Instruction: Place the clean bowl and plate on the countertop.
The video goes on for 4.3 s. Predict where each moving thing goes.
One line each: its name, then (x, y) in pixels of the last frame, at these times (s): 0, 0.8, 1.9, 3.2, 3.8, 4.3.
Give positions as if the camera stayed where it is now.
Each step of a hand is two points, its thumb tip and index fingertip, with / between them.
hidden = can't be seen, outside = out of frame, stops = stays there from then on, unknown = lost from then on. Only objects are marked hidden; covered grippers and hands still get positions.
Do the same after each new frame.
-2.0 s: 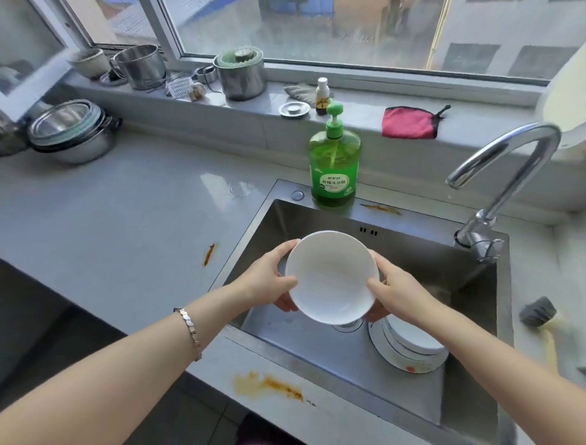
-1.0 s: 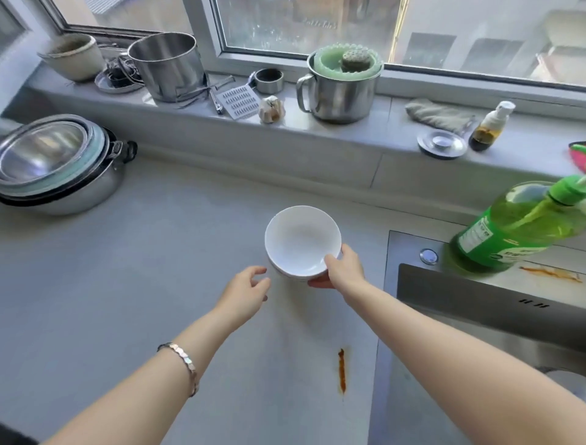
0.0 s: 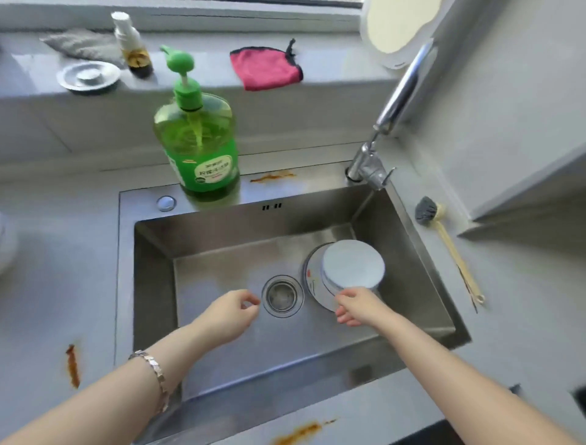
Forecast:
stack of blue-flowered bowls: (353, 267) (343, 271) (344, 275) (230, 217) (232, 195) (251, 169)
left hand: (253, 305)/(261, 304) (333, 284)/(324, 274) (323, 279)/(326, 266) (190, 274)/(120, 195) (180, 252)/(95, 153) (188, 228)/(123, 103)
right hand: (335, 297)/(331, 301) (375, 279)/(367, 265) (373, 281)/(358, 263) (288, 233)/(288, 165) (289, 223)/(298, 134) (307, 209)/(331, 108)

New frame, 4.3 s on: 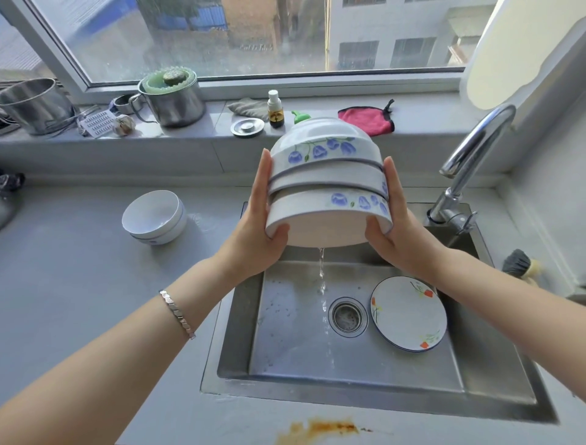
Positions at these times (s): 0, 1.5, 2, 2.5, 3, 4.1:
stack of blue-flowered bowls: (328, 186) (186, 288) (129, 268) (121, 267) stops
stack of plates with orange flowers: (408, 313) (408, 313) (408, 313) (408, 313) (408, 313) (399, 286)
left hand: (284, 219)/(271, 146) (143, 312)/(167, 283) (99, 280)/(111, 272) (181, 273)/(188, 254) (355, 329)/(358, 331) (357, 290)/(358, 275)
right hand: (362, 219)/(383, 154) (215, 286)/(204, 278) (156, 264)/(150, 267) (221, 292)/(223, 292) (426, 344)/(426, 349) (435, 302)/(425, 286)

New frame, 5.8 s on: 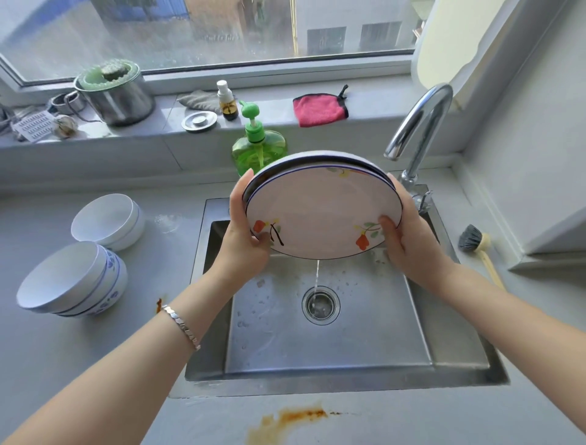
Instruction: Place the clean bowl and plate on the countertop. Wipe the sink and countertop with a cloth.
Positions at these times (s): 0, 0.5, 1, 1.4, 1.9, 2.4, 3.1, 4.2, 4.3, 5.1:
stack of plates with orange flowers: (322, 206) (323, 229) (278, 300) (132, 351) (79, 375) (49, 380) hidden hidden hidden hidden
wooden-handled dish brush: (484, 257) (484, 257) (484, 257) hidden hidden hidden (502, 269) outside outside outside
left hand: (264, 228)/(258, 178) (269, 249)/(267, 198) (238, 331)/(241, 295) (86, 394)/(94, 356) (40, 404)/(42, 377) (114, 355)/(117, 336) (378, 279)/(384, 279) (393, 156)/(410, 158) (411, 88)/(430, 87) outside
right hand: (381, 216)/(389, 174) (373, 234)/(365, 201) (325, 280)/(312, 274) (184, 319)/(181, 308) (128, 355)/(129, 337) (141, 358)/(148, 345) (493, 273)/(498, 267) outside outside outside

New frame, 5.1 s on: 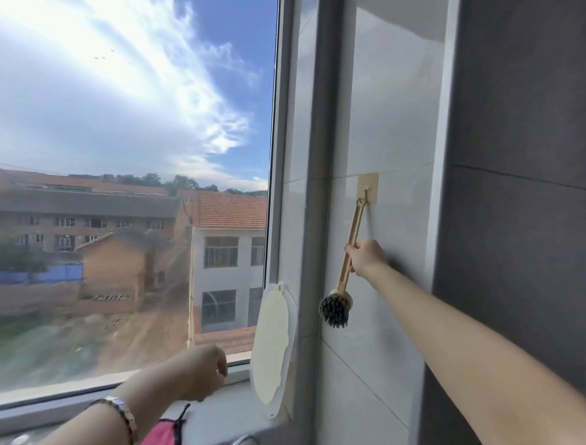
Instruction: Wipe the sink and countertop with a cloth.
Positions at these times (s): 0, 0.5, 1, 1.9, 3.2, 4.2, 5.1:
green dish soap pump bottle: outside outside outside outside (93, 398) (87, 421) (87, 421)
pink cloth with black trim: (163, 433) (163, 433) (163, 433) (163, 433) outside outside outside
left hand: (215, 371)/(228, 376) (170, 424)/(185, 426) outside outside (86, 405)/(78, 356) outside outside
right hand: (346, 242)/(349, 258) (314, 335)/(318, 327) outside outside outside/(131, 444) outside outside

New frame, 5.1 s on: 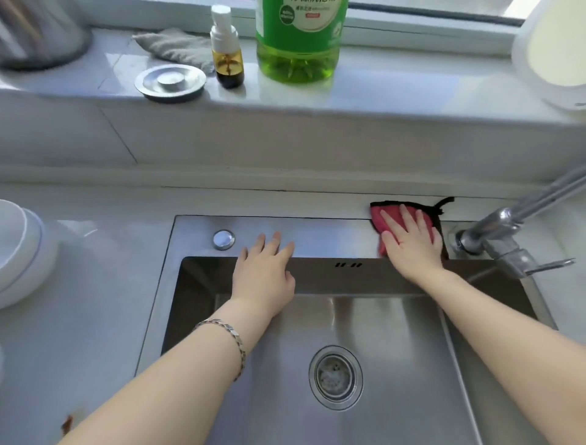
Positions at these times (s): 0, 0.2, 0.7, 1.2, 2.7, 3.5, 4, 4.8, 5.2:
pink cloth with black trim: (403, 223) (363, 236) (437, 227) (424, 222) (562, 317) outside outside outside outside
left hand: (287, 266)/(291, 239) (295, 256)/(289, 252) (321, 255)/(304, 247) (365, 278)/(371, 240) (468, 332)/(456, 292) outside/(442, 434) outside outside outside
right hand: (385, 231)/(381, 211) (353, 243)/(337, 224) (434, 237)/(432, 209) (425, 235)/(415, 206) (575, 336)/(524, 323) outside outside outside outside

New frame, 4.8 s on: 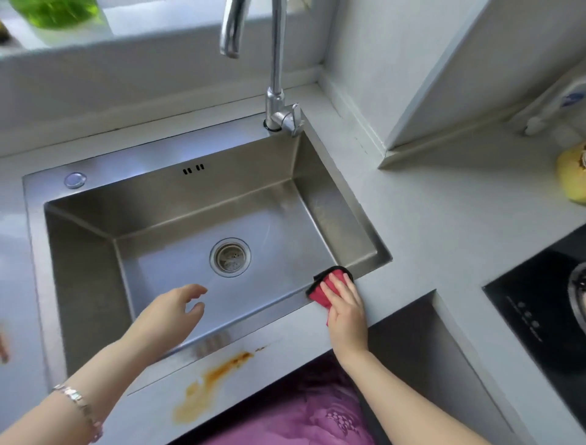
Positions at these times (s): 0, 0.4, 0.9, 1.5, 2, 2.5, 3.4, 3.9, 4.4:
pink cloth with black trim: (330, 286) (226, 311) (312, 310) (343, 305) (196, 346) (207, 390) outside (44, 321) (14, 363)
left hand: (202, 297)/(207, 285) (187, 314)/(202, 264) (283, 304)/(288, 284) (129, 386)/(134, 359) (43, 405)/(71, 376) (1, 427)/(38, 400) outside outside outside
right hand: (338, 301)/(322, 284) (232, 310)/(215, 296) (323, 294)/(322, 293) (317, 325)/(335, 284) (161, 342)/(187, 319) (163, 407)/(201, 358) outside (27, 348)/(27, 325) outside

